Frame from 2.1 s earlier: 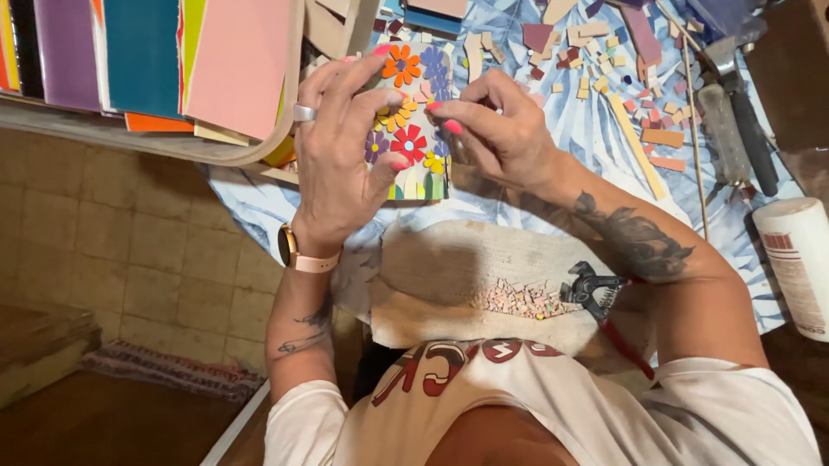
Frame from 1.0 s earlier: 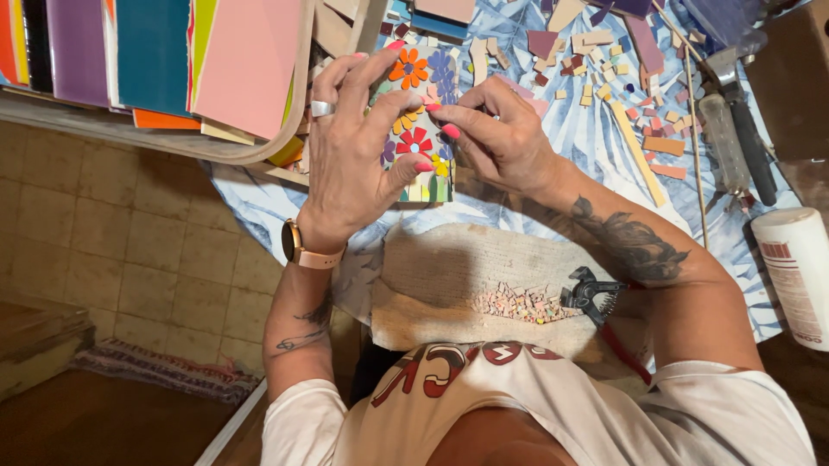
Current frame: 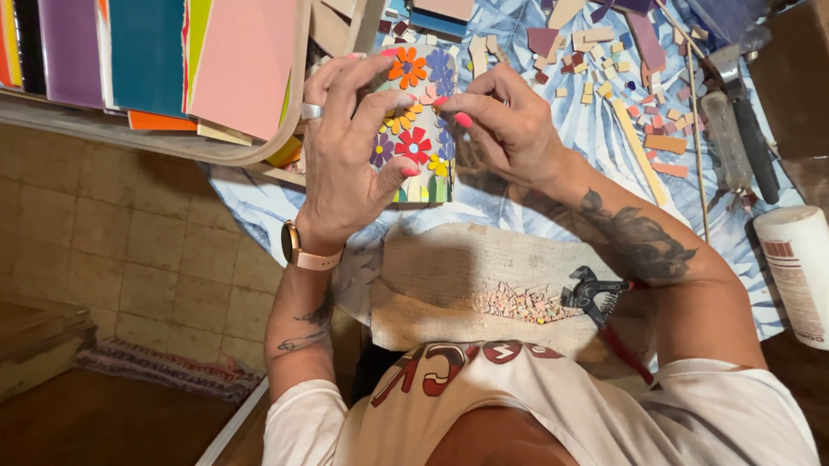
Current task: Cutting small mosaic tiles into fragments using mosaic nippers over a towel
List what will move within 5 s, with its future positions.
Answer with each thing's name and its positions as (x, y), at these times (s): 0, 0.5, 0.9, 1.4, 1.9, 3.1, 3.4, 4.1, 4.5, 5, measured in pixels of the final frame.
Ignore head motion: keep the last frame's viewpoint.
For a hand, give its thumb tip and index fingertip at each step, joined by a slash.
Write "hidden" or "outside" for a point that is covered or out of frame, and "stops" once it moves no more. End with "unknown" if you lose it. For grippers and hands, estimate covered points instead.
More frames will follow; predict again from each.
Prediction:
red-handled mosaic nippers: (601, 300) (601, 300) (601, 300) (601, 300) (601, 300) (605, 294) (611, 293) (640, 292) (570, 282) (524, 278)
small pink tile piece: hidden hidden hidden hidden hidden (528, 342) (504, 342) (487, 323) (489, 327) (487, 357)
left hand: (410, 170)/(407, 101) (408, 172)/(406, 101) (396, 277)/(401, 177) (407, 331)/(414, 269) (471, 344)/(471, 324) (528, 348)/(523, 335) (512, 353)/(503, 335) (489, 328)/(487, 330) (492, 334)/(483, 335) (484, 367)/(475, 362)

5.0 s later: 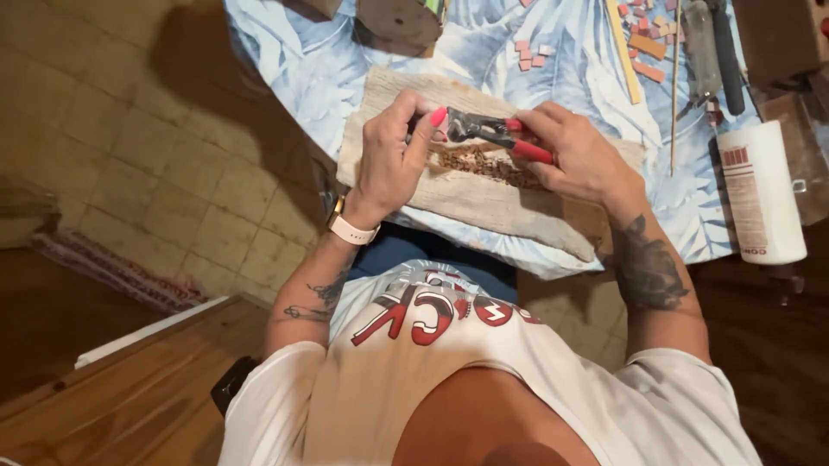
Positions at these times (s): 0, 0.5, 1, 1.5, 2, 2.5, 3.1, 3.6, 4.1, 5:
small pink tile piece: (443, 113) (468, 116) (471, 124) (468, 122) (469, 120) (471, 124) (470, 130) stops
left hand: (438, 114)/(430, 127) (462, 115)/(451, 128) (467, 124)/(453, 142) (463, 125)/(448, 144) (464, 124)/(450, 142) (467, 127)/(453, 147) (469, 132)/(445, 143) (464, 134)/(455, 147) stops
right hand: (533, 163)/(515, 120) (540, 168)/(524, 123) (540, 167)/(534, 134) (540, 167)/(534, 135) (535, 164)/(527, 121) (536, 162)/(541, 144) (541, 167)/(526, 127) (540, 170)/(523, 126) (542, 166)/(532, 136) (541, 167)/(527, 135)

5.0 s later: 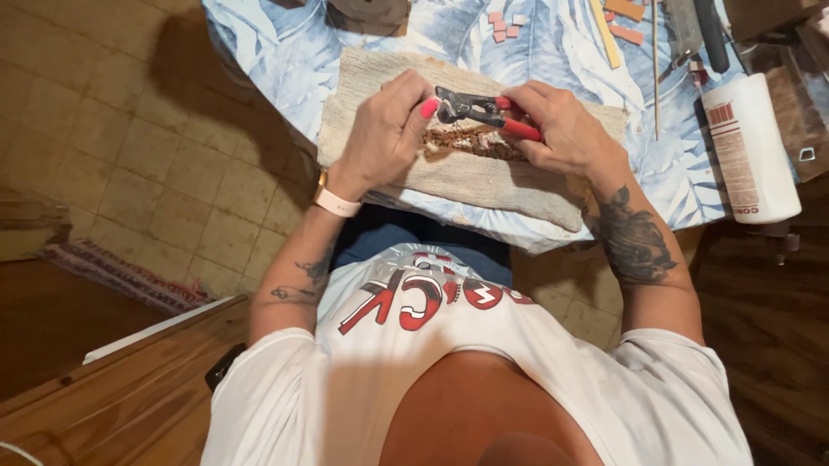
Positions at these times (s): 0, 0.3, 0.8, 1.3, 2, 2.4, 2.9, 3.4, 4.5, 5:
small pink tile piece: (437, 102) (435, 101) (435, 104) (435, 105) (439, 101) (444, 79) (442, 94) (438, 101) (437, 91) (437, 94)
left hand: (428, 104)/(424, 119) (430, 101)/(427, 124) (430, 105)/(417, 122) (431, 104)/(420, 120) (434, 100)/(421, 105) (436, 83)/(434, 103) (437, 93)/(422, 114) (437, 99)/(414, 117) (432, 92)/(424, 118) (432, 97)/(424, 122)

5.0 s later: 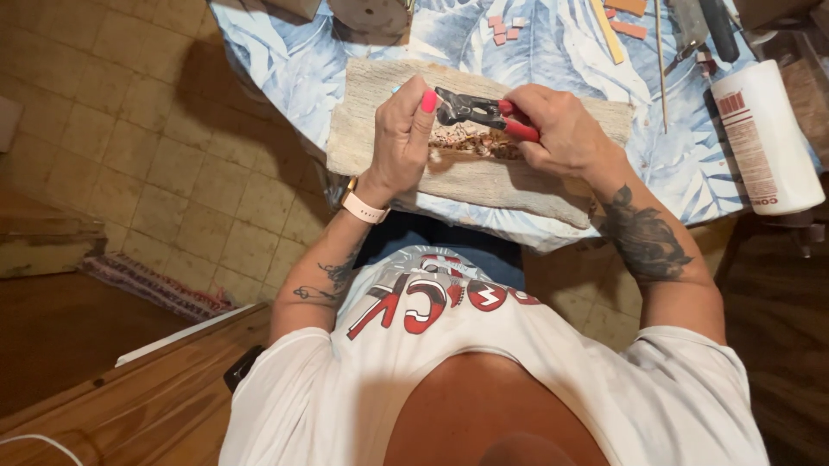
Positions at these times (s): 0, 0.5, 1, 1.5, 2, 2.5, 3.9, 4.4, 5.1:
small pink tile piece: (434, 96) (437, 110) (436, 104) (436, 102) (436, 99) (434, 103) (437, 110) stops
right hand: (523, 138)/(511, 117) (521, 148)/(498, 108) (515, 143)/(501, 110) (516, 142)/(501, 112) (518, 142)/(499, 102) (521, 146)/(509, 121) (503, 142)/(499, 111) (515, 145)/(503, 117) (512, 149)/(491, 104)

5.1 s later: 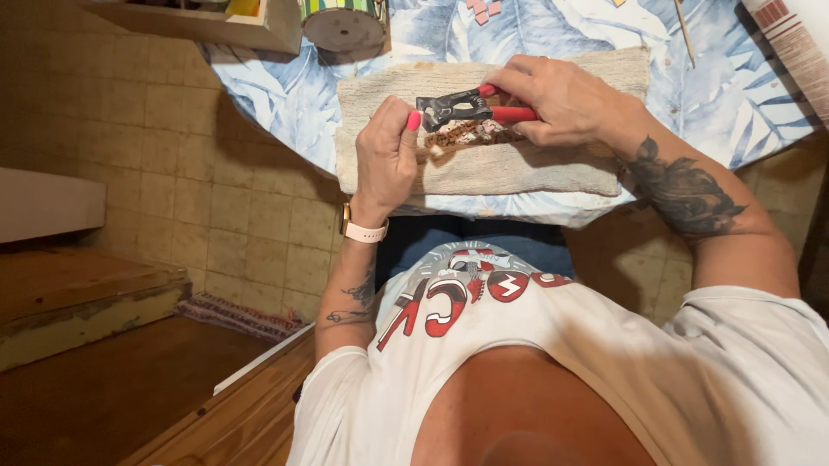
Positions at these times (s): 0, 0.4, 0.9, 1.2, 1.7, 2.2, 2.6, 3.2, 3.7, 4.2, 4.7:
red-handled mosaic nippers: (471, 109) (475, 113) (471, 109) (474, 108) (492, 48) (535, 50) (525, 44) (528, 36) (525, 29) stops
small pink tile piece: (418, 114) (422, 118) (415, 113) (417, 112) (397, 102) (378, 68) (381, 55) (391, 44) (397, 43) stops
left hand: (412, 116)/(412, 135) (415, 118)/(410, 140) (408, 115)/(410, 137) (411, 113)/(413, 134) (392, 103)/(403, 124) (371, 68)/(381, 92) (378, 55)/(382, 78) (384, 39)/(396, 67) (394, 39)/(393, 66) stops
right hand: (517, 125)/(486, 84) (514, 125)/(494, 93) (513, 126)/(487, 87) (517, 121)/(499, 94) (523, 74)/(518, 55) (568, 91)/(577, 43) (540, 96)/(571, 30) (546, 95)/(576, 17) (549, 88)/(575, 19) stops

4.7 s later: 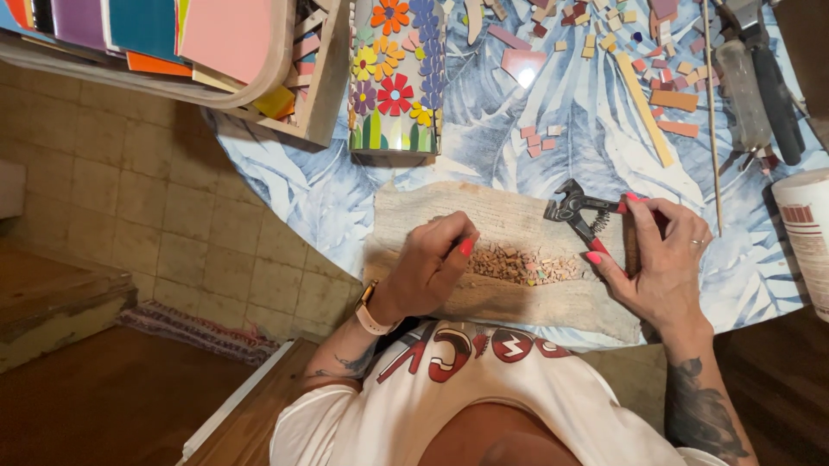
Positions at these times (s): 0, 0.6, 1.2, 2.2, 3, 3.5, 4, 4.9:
red-handled mosaic nippers: (586, 214) (586, 216) (581, 220) (588, 240) (588, 240) (603, 218) (712, 240) (562, 247)
small pink tile piece: (471, 237) (471, 241) (471, 238) (513, 285) (511, 278) (488, 272) (474, 269) (481, 271)
left hand: (471, 237)/(461, 252) (470, 241)/(461, 256) (471, 240)/(464, 254) (511, 292)/(502, 294) (506, 280)/(505, 294) (485, 272)/(485, 286) (472, 276)/(472, 282) (475, 272)/(482, 280)
right hand: (590, 254)/(626, 202) (589, 254)/(626, 204) (584, 254)/(625, 201) (519, 294)/(519, 278) (563, 270)/(574, 263) (595, 250)/(616, 253) (746, 284)/(735, 295) (589, 275)/(579, 239)

